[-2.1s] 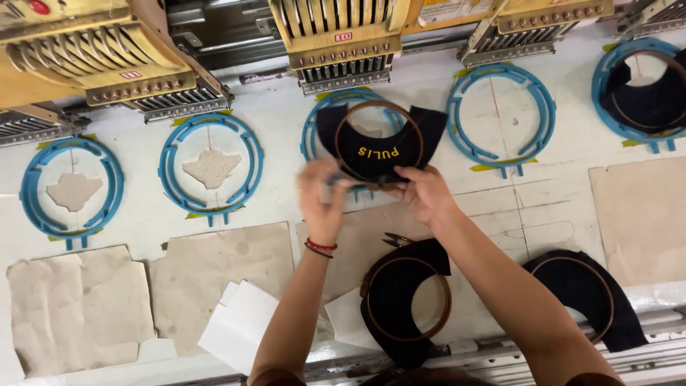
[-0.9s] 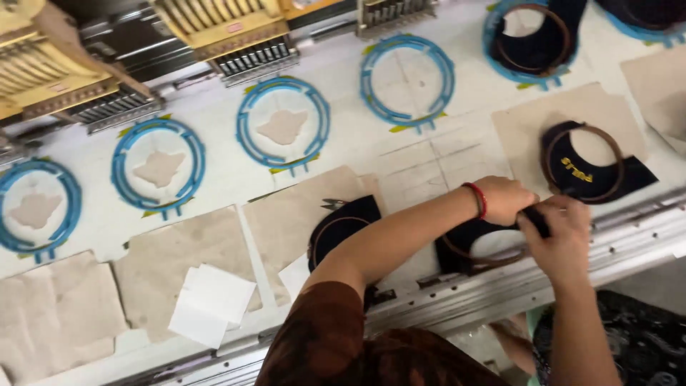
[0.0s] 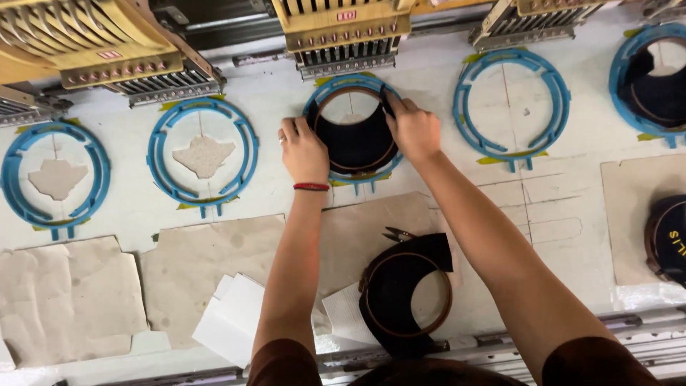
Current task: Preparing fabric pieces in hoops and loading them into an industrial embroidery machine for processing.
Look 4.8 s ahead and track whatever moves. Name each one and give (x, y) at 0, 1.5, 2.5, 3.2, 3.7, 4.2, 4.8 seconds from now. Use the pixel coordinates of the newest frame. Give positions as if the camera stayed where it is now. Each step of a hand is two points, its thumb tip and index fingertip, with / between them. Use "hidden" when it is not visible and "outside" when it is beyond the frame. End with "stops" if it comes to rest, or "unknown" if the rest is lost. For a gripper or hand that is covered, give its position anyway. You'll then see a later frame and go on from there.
hooped navy fabric with yellow PULIS lettering: (670, 241) outside outside outside outside outside outside
left hand: (305, 130)/(304, 126) outside outside outside outside outside outside
right hand: (388, 115)/(389, 94) outside outside outside outside outside outside

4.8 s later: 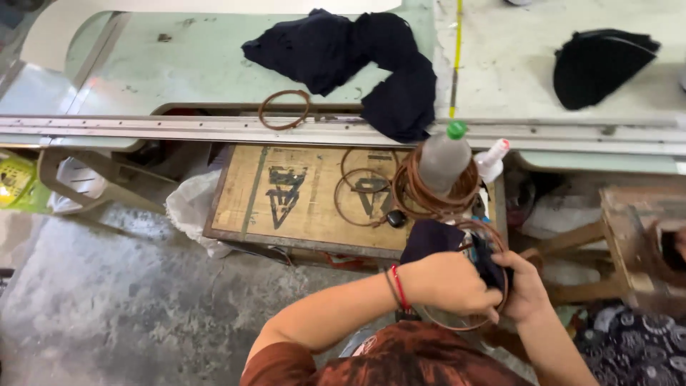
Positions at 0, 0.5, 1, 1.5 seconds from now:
hooped navy fabric with yellow PULIS lettering: (439, 247) (367, 167) (351, 171) (376, 171)
bunch of brown embroidery hoops: (466, 276) (555, 153) (431, 154) (404, 165)
left hand: (495, 315)/(486, 291) (361, 185)/(350, 180) (343, 175)/(330, 179) (369, 160)/(368, 160)
right hand: (498, 252)/(485, 251) (512, 174)/(516, 135) (435, 178)/(439, 142) (423, 161)/(429, 139)

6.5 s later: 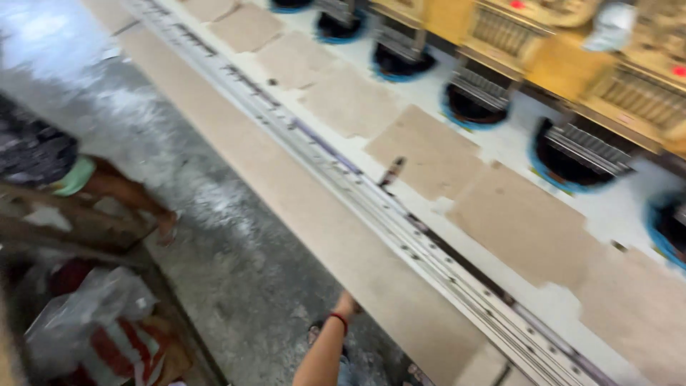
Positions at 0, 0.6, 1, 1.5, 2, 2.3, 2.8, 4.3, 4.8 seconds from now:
long beige table extension board: (322, 220) (304, 119) stops
left hand: (389, 307)/(384, 303) (150, 362)/(138, 363) outside outside outside outside outside unknown
right hand: (650, 360)/(663, 341) (210, 230)/(204, 229) outside outside outside outside outside (113, 239)/(119, 239) (90, 250)/(100, 252)

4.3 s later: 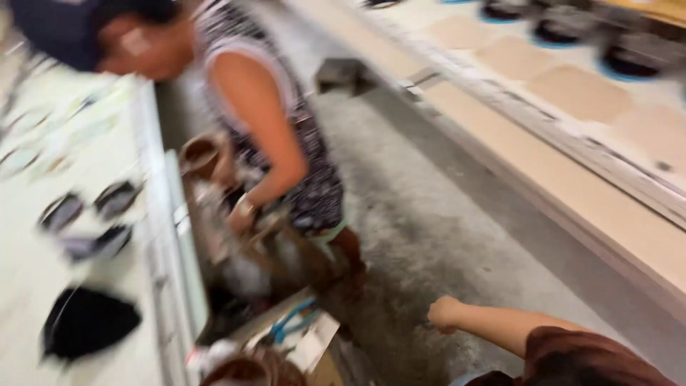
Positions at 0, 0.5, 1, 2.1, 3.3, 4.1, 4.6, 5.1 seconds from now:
right hand: (444, 328)/(441, 325) (437, 343)/(437, 344) outside outside outside outside outside outside

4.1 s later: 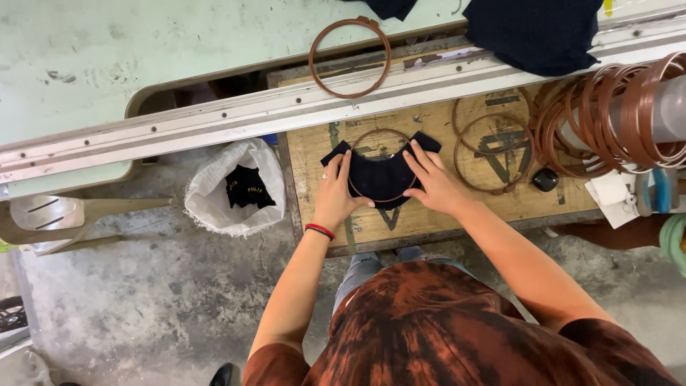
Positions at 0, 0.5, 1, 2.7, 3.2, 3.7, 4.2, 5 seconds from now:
brown outer hoop ring: (382, 166) (382, 165) (381, 163) (378, 172) (417, 192) (530, 330) hidden hidden
thin brown inner hoop ring: (382, 165) (382, 165) (382, 165) (378, 172) (416, 191) (529, 329) hidden hidden
curved navy fabric piece: (382, 179) (381, 177) (381, 172) (376, 178) (413, 201) (530, 329) hidden hidden
left hand: (375, 205)/(349, 152) (373, 205)/(351, 153) (374, 206)/(347, 153) (411, 200)/(391, 137) (403, 155)/(410, 147) unknown
right hand: (403, 193)/(405, 153) (410, 188)/(396, 158) (409, 182)/(383, 158) (399, 161)/(405, 146) (444, 179)/(450, 165) (560, 358)/(549, 362) (577, 344)/(574, 326) (622, 139)/(624, 132)

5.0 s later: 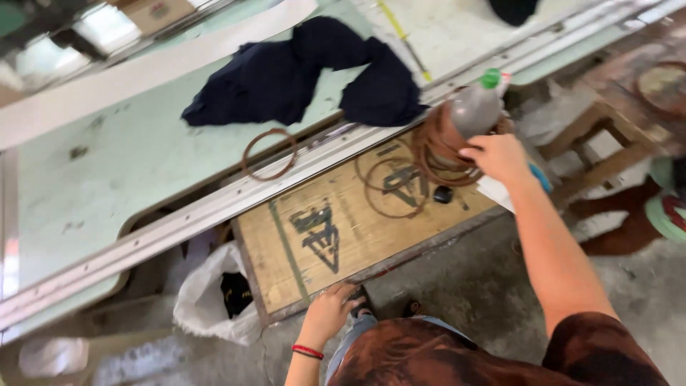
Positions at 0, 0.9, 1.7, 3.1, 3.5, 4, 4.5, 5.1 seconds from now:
brown outer hoop ring: (459, 137) (323, 228) (316, 225) (381, 190) stops
thin brown inner hoop ring: (459, 137) (322, 228) (315, 225) stops
curved navy fabric piece: hidden hidden hidden (284, 84) (300, 236) (299, 246) (315, 256) (318, 243)
left hand: (356, 302)/(355, 287) (297, 247)/(284, 241) (300, 242)/(277, 222) (301, 105)/(301, 108) (291, 238)/(290, 231) (296, 245)/(291, 241) (311, 243)/(306, 244) (303, 229)/(297, 223)
right hand: (463, 150)/(469, 146) (332, 215)/(332, 202) (335, 218)/(331, 196) (382, 158)/(384, 140) (315, 220)/(312, 193) (323, 238)/(315, 197) (319, 241)/(319, 236) (318, 221)/(322, 219)

